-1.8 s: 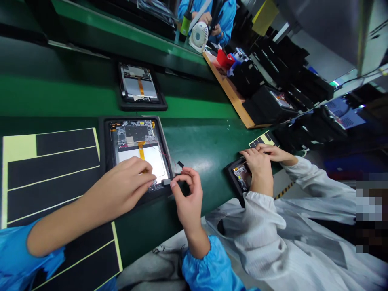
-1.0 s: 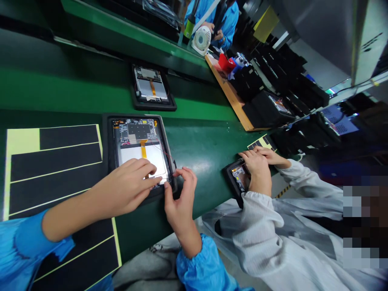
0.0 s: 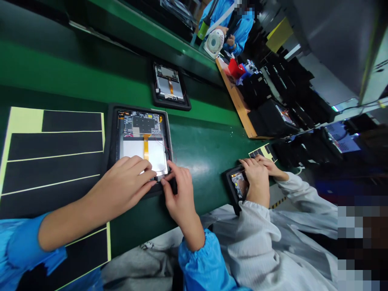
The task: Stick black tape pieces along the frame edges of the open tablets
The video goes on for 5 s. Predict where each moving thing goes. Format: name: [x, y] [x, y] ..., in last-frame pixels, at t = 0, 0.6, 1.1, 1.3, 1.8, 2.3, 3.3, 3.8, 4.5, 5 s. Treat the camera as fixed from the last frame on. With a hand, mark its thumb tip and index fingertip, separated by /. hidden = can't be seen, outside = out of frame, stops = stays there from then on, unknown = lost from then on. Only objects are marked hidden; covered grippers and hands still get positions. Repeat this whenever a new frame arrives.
small black tape piece: hidden hidden [175, 161] [178, 169] hidden hidden [165, 173] [163, 173] [167, 174] [166, 175]
left hand: [154, 179]/[152, 179] [155, 184]/[155, 184] [157, 178]/[157, 181] [154, 175]/[158, 178] [141, 174]/[154, 177] [142, 178]/[149, 179] [152, 177]/[160, 179] [148, 180]/[157, 181] [145, 177]/[156, 183] [146, 181]/[153, 186]
right hand: [167, 179]/[164, 161] [167, 179]/[166, 160] [171, 182]/[174, 169] [181, 180]/[180, 175] [169, 183]/[163, 177] [168, 184]/[162, 177] [168, 170]/[169, 176] [165, 170]/[167, 176] [167, 174]/[169, 176] [168, 175]/[169, 177]

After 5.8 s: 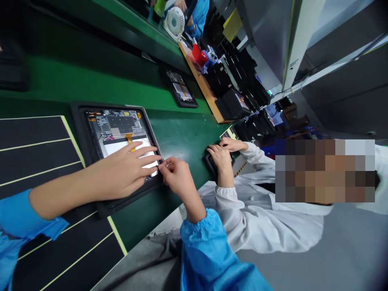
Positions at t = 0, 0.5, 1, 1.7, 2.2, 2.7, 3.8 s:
left hand: [145, 171]/[153, 173] [150, 172]/[158, 172] [157, 150]/[157, 158] [151, 151]/[151, 158] [157, 145]/[150, 151] [154, 142]/[150, 147] [9, 147]/outside
right hand: [161, 166]/[162, 170] [169, 173]/[160, 171] [165, 165]/[159, 161] [157, 176]/[153, 170] [154, 172]/[150, 163] [156, 170]/[151, 168] [14, 119]/outside

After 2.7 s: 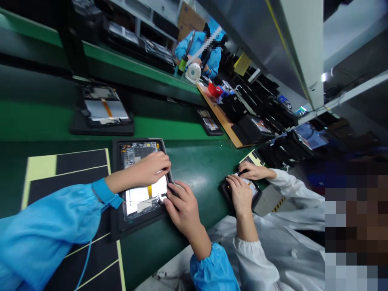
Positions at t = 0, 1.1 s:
left hand: [168, 169]/[164, 173] [72, 171]/[70, 158]
right hand: [166, 197]/[162, 194] [80, 152]/[65, 155]

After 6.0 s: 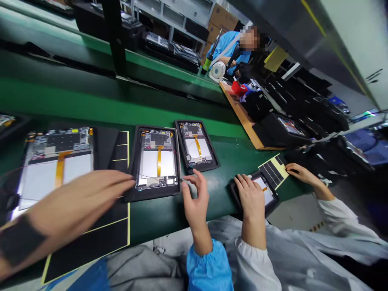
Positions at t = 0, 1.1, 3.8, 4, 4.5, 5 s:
black tape patch: hidden [152, 147] [157, 161] [158, 161] [158, 153] [157, 141]
right hand: [187, 182]/[193, 169] [177, 182]/[177, 167] [195, 157]/[193, 164] [194, 159]/[195, 165] [182, 162]/[184, 166] [172, 158]/[176, 159]

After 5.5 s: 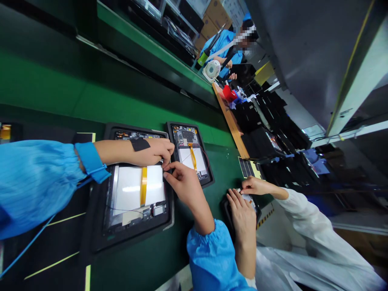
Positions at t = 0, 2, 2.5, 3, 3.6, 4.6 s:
open tablet in black tray: [137, 182] hidden [152, 49] stops
open tablet in black tray: [190, 153] [190, 153] [184, 161] [150, 185] [148, 193] [150, 203]
black tape patch: [140, 144] hidden [143, 125] [72, 163] outside [78, 281]
left hand: [158, 156]/[160, 169] [134, 52]/[137, 59] [168, 132]/[167, 127] [130, 169]/[129, 162] [143, 259]/[139, 249] [144, 242]/[161, 236]

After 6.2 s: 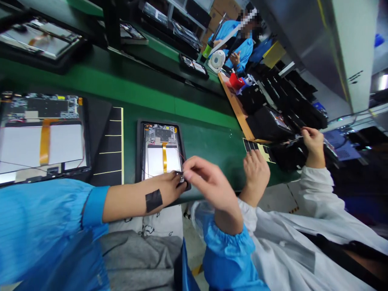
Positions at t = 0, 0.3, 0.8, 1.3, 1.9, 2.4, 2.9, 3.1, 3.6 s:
black tape patch: hidden [134, 191] [132, 193] [130, 193] [136, 167] [160, 152] [161, 144] [161, 147] [162, 153]

